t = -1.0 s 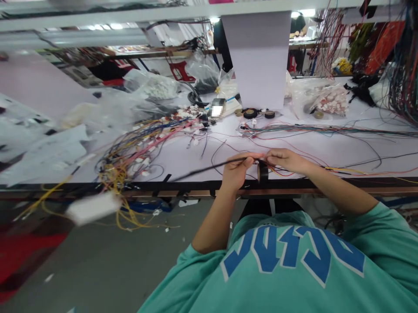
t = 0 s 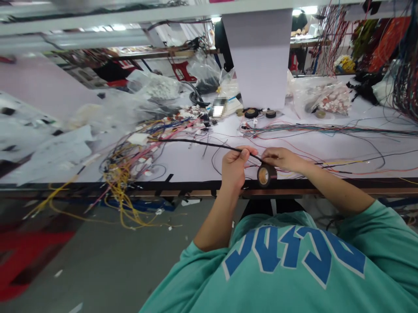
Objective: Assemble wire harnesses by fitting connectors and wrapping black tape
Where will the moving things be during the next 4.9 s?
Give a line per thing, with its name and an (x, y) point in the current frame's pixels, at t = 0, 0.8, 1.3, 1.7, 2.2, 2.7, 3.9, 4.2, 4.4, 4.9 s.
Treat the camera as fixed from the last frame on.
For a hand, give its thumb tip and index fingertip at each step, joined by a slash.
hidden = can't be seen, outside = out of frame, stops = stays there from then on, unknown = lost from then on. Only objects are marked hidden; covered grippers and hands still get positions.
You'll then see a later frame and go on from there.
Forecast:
black tape roll: (266, 176) (263, 168) (264, 171) (262, 173) (263, 179) (263, 175) (276, 179) (277, 173) (275, 171) (282, 167)
black-taped wire harness with white connector: (259, 158) (266, 159) (265, 160) (263, 160) (261, 164) (264, 165) (266, 162) (271, 158) (273, 162) (273, 163)
left hand: (252, 148)/(252, 153) (261, 153)/(261, 158) (261, 159)/(259, 161) (263, 160)/(261, 163) (260, 162)/(258, 168) (261, 166)/(261, 169) (261, 159)/(262, 163) (266, 152)/(270, 155) (275, 158)/(275, 163) (274, 159)/(275, 166)
right hand: (262, 161)/(261, 164) (278, 162)/(273, 158) (287, 162)/(284, 162) (275, 179)/(263, 180) (271, 189)/(265, 191) (268, 165)/(262, 166) (273, 164)/(269, 166) (279, 166)/(274, 167) (279, 166)/(274, 168) (282, 184)/(277, 178)

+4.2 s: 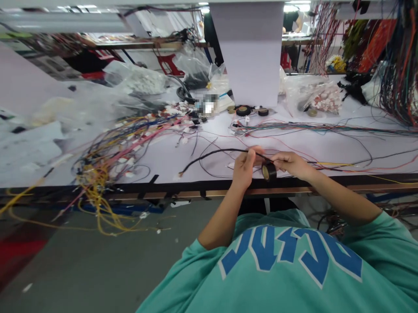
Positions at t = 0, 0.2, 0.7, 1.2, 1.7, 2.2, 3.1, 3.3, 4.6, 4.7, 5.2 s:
black tape roll: (269, 172) (268, 170) (274, 166) (277, 175) (274, 172) (280, 170) (279, 167) (286, 163) (288, 167) (287, 168) (280, 168)
black-taped wire harness with white connector: (263, 156) (266, 161) (265, 162) (269, 158) (265, 158) (267, 152) (276, 159) (275, 159) (282, 159) stops
left hand: (257, 151)/(262, 154) (267, 157)/(267, 162) (266, 158)/(267, 165) (265, 155)/(268, 158) (262, 150)/(263, 157) (265, 145)/(269, 153) (276, 154)/(275, 158) (276, 155)/(275, 160) (288, 154)/(283, 160) (287, 155)/(283, 161) (287, 161)/(284, 163)
right hand: (271, 164)/(267, 165) (271, 165)/(266, 166) (274, 183)/(270, 178) (272, 157)/(269, 163) (277, 183)/(271, 182) (275, 156)/(272, 160) (284, 176)/(276, 178) (285, 177)/(281, 171) (292, 178)/(282, 182) (292, 179)/(284, 182) (286, 156)/(279, 157)

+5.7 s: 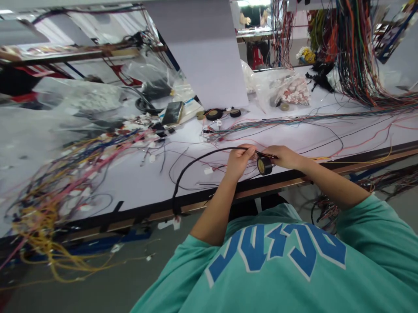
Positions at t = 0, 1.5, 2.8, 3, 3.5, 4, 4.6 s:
black tape roll: (264, 165) (264, 161) (267, 151) (268, 153) (263, 149) (272, 164) (277, 160)
black-taped wire harness with white connector: (259, 152) (263, 147) (269, 143) (269, 144) (273, 143) (273, 148) (272, 148)
left hand: (257, 148)/(257, 150) (265, 148)/(267, 149) (269, 141)/(271, 144) (269, 145)/(270, 143) (258, 154)/(257, 159) (251, 153)/(252, 156) (272, 149)/(271, 156)
right hand: (270, 161)/(262, 162) (267, 149)/(263, 149) (271, 155)/(271, 156) (268, 152)/(272, 155) (270, 146)/(277, 149) (269, 155)/(274, 156) (275, 151)/(275, 151)

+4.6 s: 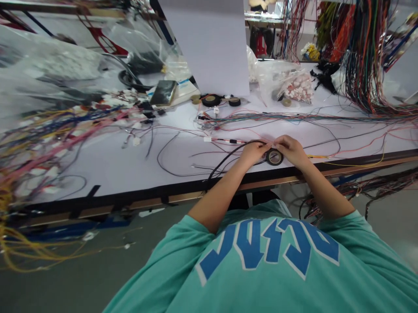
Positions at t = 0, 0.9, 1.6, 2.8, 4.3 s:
black-taped wire harness with white connector: (271, 144) (269, 147) (268, 144) (266, 147) (255, 145)
left hand: (271, 145)/(269, 152) (274, 150)/(271, 154) (271, 144)/(269, 147) (266, 144)/(267, 148) (189, 157)/(183, 151)
right hand: (274, 148)/(273, 147) (275, 150)/(268, 146) (274, 146)/(273, 145) (292, 126)/(291, 129) (303, 127)/(305, 128)

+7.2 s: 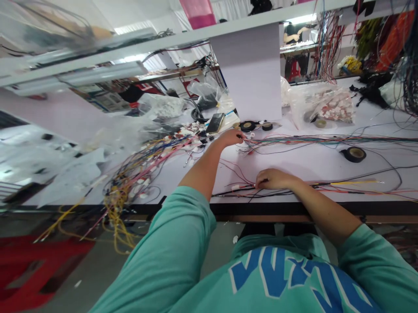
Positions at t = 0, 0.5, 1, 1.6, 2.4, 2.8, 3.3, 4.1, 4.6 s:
thin dark wires with black connector: hidden hidden (292, 146) (292, 141) (337, 136) (378, 155) (361, 182) (348, 186) (333, 183)
left hand: (241, 142)/(245, 140) (246, 151)/(244, 150) (250, 152)/(250, 155) (253, 150)/(255, 145) (287, 144)/(284, 143) (284, 142)/(282, 142) (285, 134)/(283, 137) (308, 147)/(311, 145) (311, 143)/(309, 142)
right hand: (259, 187)/(255, 191) (265, 160)/(262, 149) (263, 159)/(263, 160) (272, 145)/(270, 148) (347, 112)/(335, 123) (417, 118)/(401, 135) (378, 164)/(376, 174) (365, 174)/(361, 176) (335, 170)/(328, 169)

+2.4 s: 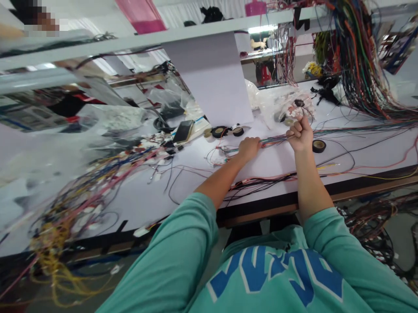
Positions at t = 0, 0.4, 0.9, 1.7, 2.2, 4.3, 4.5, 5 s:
thin dark wires with black connector: (300, 130) (331, 143) (321, 168) (311, 173) (301, 173) (249, 124) (247, 125) (285, 190)
left hand: (260, 144)/(258, 143) (258, 142)/(257, 143) (256, 134)/(256, 137) (280, 144)/(283, 142) (282, 140)/(281, 139) (191, 83)/(179, 78) (193, 63)/(173, 81) (249, 221)/(207, 215)
right hand: (305, 109)/(296, 120) (352, 109)/(343, 124) (332, 150)/(331, 159) (322, 160)/(319, 162) (301, 161)/(296, 161) unknown

